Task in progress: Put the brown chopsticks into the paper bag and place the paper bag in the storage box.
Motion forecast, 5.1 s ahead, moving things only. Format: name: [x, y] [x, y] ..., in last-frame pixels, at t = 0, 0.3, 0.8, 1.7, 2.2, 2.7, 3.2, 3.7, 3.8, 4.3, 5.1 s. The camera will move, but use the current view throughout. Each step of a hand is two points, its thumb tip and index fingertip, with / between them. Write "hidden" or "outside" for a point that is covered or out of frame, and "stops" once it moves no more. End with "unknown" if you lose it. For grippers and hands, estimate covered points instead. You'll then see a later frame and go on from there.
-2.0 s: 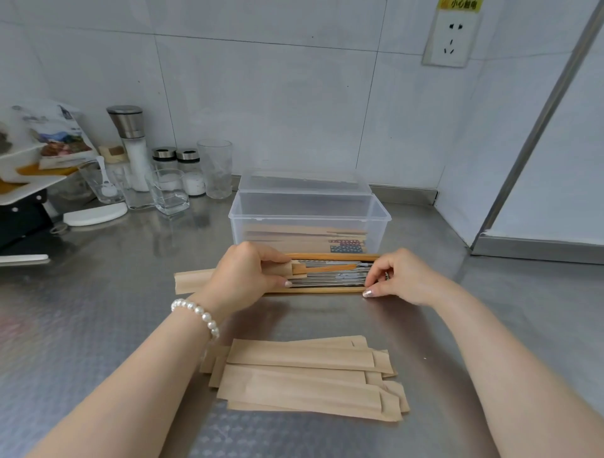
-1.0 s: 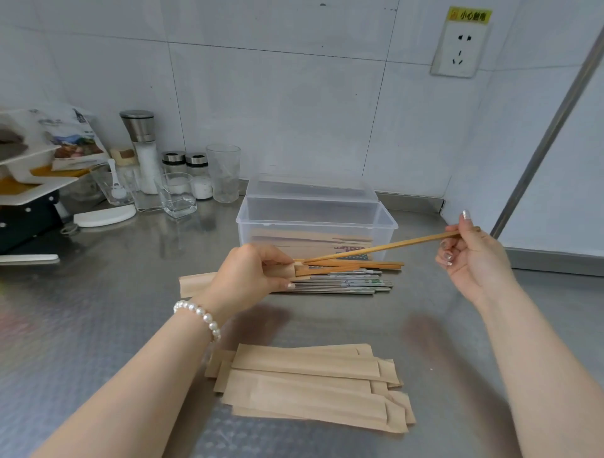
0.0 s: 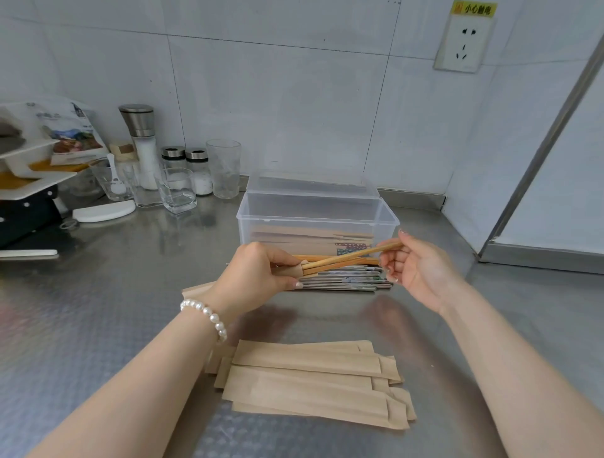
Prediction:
brown paper sleeve: [243, 283] [245, 285] [247, 287] [286, 253] [290, 259] [308, 257] [308, 248] [313, 204] [306, 204] [294, 212] hidden
brown wooden chopstick: [305, 273] [308, 276] [309, 276] [342, 250] [343, 259] [361, 254] [363, 246] [351, 199] [342, 197] [323, 203] hidden
brown wooden chopstick: [335, 260] [323, 266] [315, 269] [342, 244] [344, 253] [361, 248] [363, 241] [351, 194] [343, 193] [324, 200] hidden
left hand: [301, 282]/[300, 259] [304, 284]/[304, 261] [306, 285]/[306, 261] [243, 208]/[268, 236] [262, 222]/[273, 244] [292, 258]/[289, 252] [279, 231]/[280, 232] [252, 210]/[271, 232] [253, 212]/[274, 234] [258, 211]/[277, 235] [324, 291]/[317, 284]
right hand: [395, 232]/[376, 247] [378, 244]/[363, 258] [367, 250]/[350, 261] [402, 229]/[382, 254] [393, 226]/[406, 272] [407, 222]/[395, 240] [416, 209]/[408, 239] [399, 160]/[391, 186] [388, 158]/[378, 185] [361, 160]/[374, 176] [360, 213]/[359, 211]

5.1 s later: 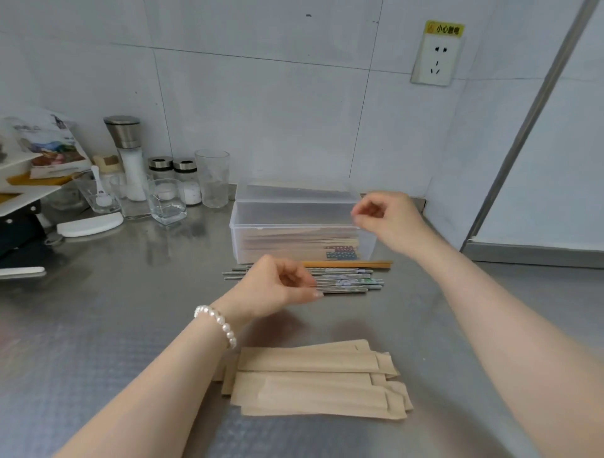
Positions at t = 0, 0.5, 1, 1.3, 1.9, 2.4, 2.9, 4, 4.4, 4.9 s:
brown paper sleeve: [315, 361] [319, 358] [305, 329] [293, 303] [288, 305] [283, 307] [282, 310] [272, 298] [270, 296] [264, 297]
brown wooden chopstick: hidden hidden hidden hidden hidden [323, 265] [326, 269] [383, 264] [389, 265] [339, 272]
left hand: [321, 296]/[314, 289] [344, 383]/[345, 351] [328, 327]/[329, 310] [339, 318]/[338, 294] [339, 311]/[338, 295] [334, 303]/[331, 292] [333, 306]/[330, 291] [321, 296]/[317, 276] [320, 291]/[316, 274] [314, 284]/[311, 272]
right hand: [352, 220]/[351, 218] [347, 327]/[346, 315] [354, 316]/[355, 315] [340, 307]/[346, 304] [341, 304]/[345, 303] [383, 261]/[380, 251] [375, 277]/[374, 274] [465, 234]/[447, 246] [469, 234]/[452, 248] [394, 241]/[386, 252]

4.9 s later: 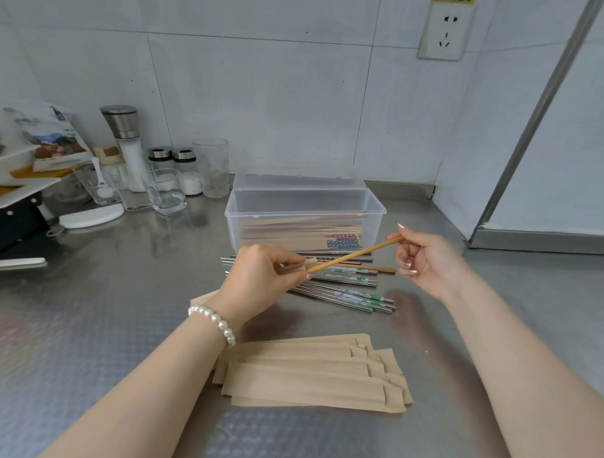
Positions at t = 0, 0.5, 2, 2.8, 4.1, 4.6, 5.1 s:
brown paper sleeve: [259, 286] [267, 286] [266, 284] [259, 282] [261, 282] [275, 256] [297, 208]
brown wooden chopstick: [338, 261] [341, 263] [311, 272] [309, 270] [311, 272] [320, 250] [332, 200]
brown wooden chopstick: [328, 266] [328, 266] [330, 267] [393, 238] [315, 265] [320, 244] [331, 196]
left hand: [310, 273]/[307, 260] [296, 267]/[303, 253] [298, 269]/[305, 266] [297, 277]/[288, 263] [300, 278]/[298, 265] [304, 252]/[293, 235] [278, 242]/[282, 242]
right hand: [397, 227]/[387, 238] [402, 226]/[394, 237] [377, 278]/[379, 273] [475, 204]/[457, 220] [357, 245]/[344, 255] [374, 228]/[365, 230] [387, 172]/[380, 182]

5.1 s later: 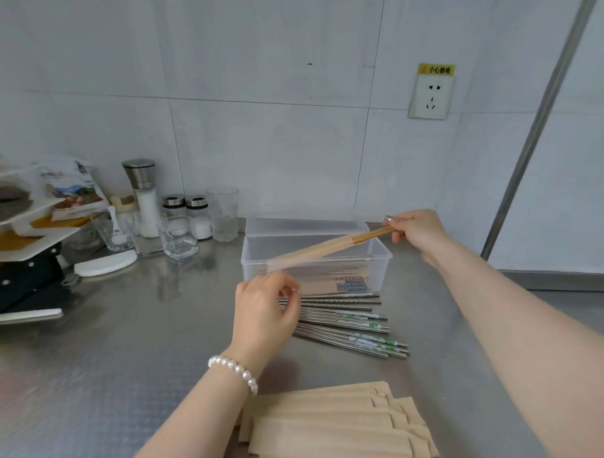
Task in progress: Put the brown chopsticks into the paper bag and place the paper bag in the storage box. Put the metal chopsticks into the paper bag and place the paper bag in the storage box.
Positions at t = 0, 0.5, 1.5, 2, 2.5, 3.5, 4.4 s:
brown paper sleeve: [308, 254] [295, 267] [308, 293] [308, 293] [308, 293] hidden hidden
brown wooden chopstick: [340, 245] [322, 260] hidden hidden hidden hidden hidden
brown wooden chopstick: [340, 242] [322, 257] hidden hidden hidden hidden hidden
brown paper sleeve: hidden hidden [325, 411] [319, 398] [320, 396] [316, 339] [309, 335]
left hand: [296, 290]/[299, 289] [299, 301]/[304, 301] [353, 417]/[352, 375] [352, 402]/[350, 374] [350, 399]/[348, 374] [357, 355]/[350, 321] [344, 338]/[344, 316]
right hand: [390, 220]/[384, 228] [364, 231]/[364, 247] [360, 340]/[364, 343] [372, 415]/[369, 391] [389, 425]/[392, 399] [351, 336]/[355, 331] [367, 317]/[352, 306]

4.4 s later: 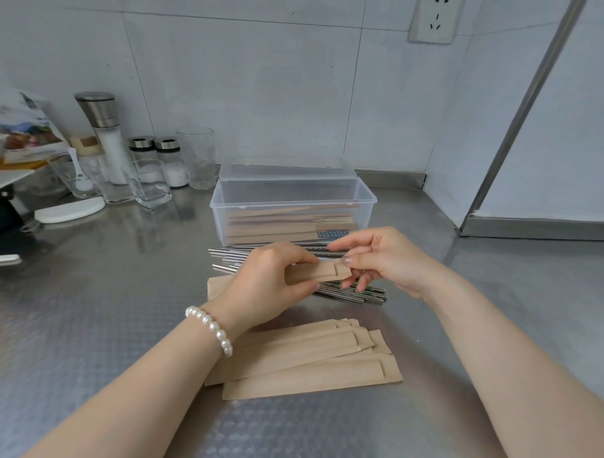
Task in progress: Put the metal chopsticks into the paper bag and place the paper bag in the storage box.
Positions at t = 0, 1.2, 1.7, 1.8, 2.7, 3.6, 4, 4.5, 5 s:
brown paper sleeve: [280, 280] [254, 267] [260, 275] [260, 275] [262, 273] [264, 269] [251, 262] stops
metal chopstick: hidden [298, 254] [299, 259] [298, 259] [382, 236] [311, 260] [302, 250] [297, 256] [294, 259]
metal chopstick: hidden hidden hidden hidden hidden hidden hidden [302, 246] [376, 222]
left hand: [317, 283]/[318, 260] [293, 264]/[292, 248] [299, 274]/[298, 257] [298, 274]/[298, 257] [301, 273]/[300, 257] [302, 271]/[300, 251] [289, 259]/[288, 243] [291, 263]/[289, 244] [292, 265]/[290, 244]
right hand: [343, 262]/[327, 250] [347, 254]/[343, 249] [353, 268]/[356, 263] [354, 265]/[356, 263] [427, 206]/[422, 218] [337, 257]/[332, 257] [354, 229]/[347, 227] [346, 245]/[344, 247] [452, 202]/[439, 215]

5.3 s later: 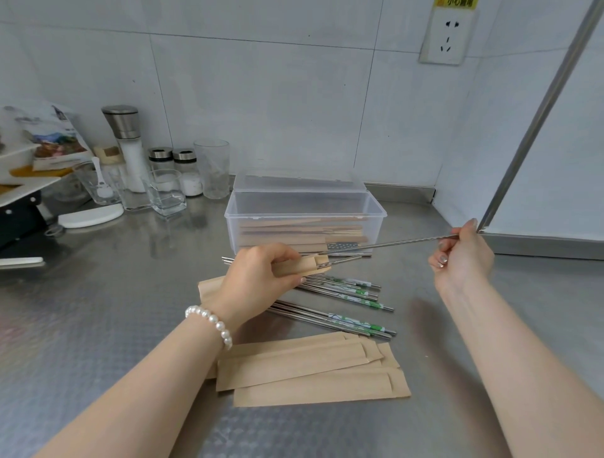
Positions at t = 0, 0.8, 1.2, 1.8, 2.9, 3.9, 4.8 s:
brown paper sleeve: [265, 277] [264, 276] [265, 276] [327, 189] [287, 242] stops
metal chopstick: [305, 270] [308, 268] [311, 268] [359, 193] hidden hidden hidden
metal chopstick: [393, 244] [315, 263] [313, 264] [359, 189] hidden hidden hidden
brown paper sleeve: hidden hidden hidden hidden [299, 364] [306, 336] [306, 325]
left hand: [303, 276]/[300, 255] [303, 276]/[301, 258] [304, 277]/[303, 258] [270, 225]/[270, 214] [329, 305]/[318, 286] [330, 349]/[332, 324] [329, 310]/[328, 316]
right hand: [472, 221]/[453, 233] [363, 244]/[361, 260] [353, 244]/[343, 264] [419, 181]/[408, 186] [369, 197]/[363, 214] [377, 307]/[372, 300] [351, 291]/[353, 297]

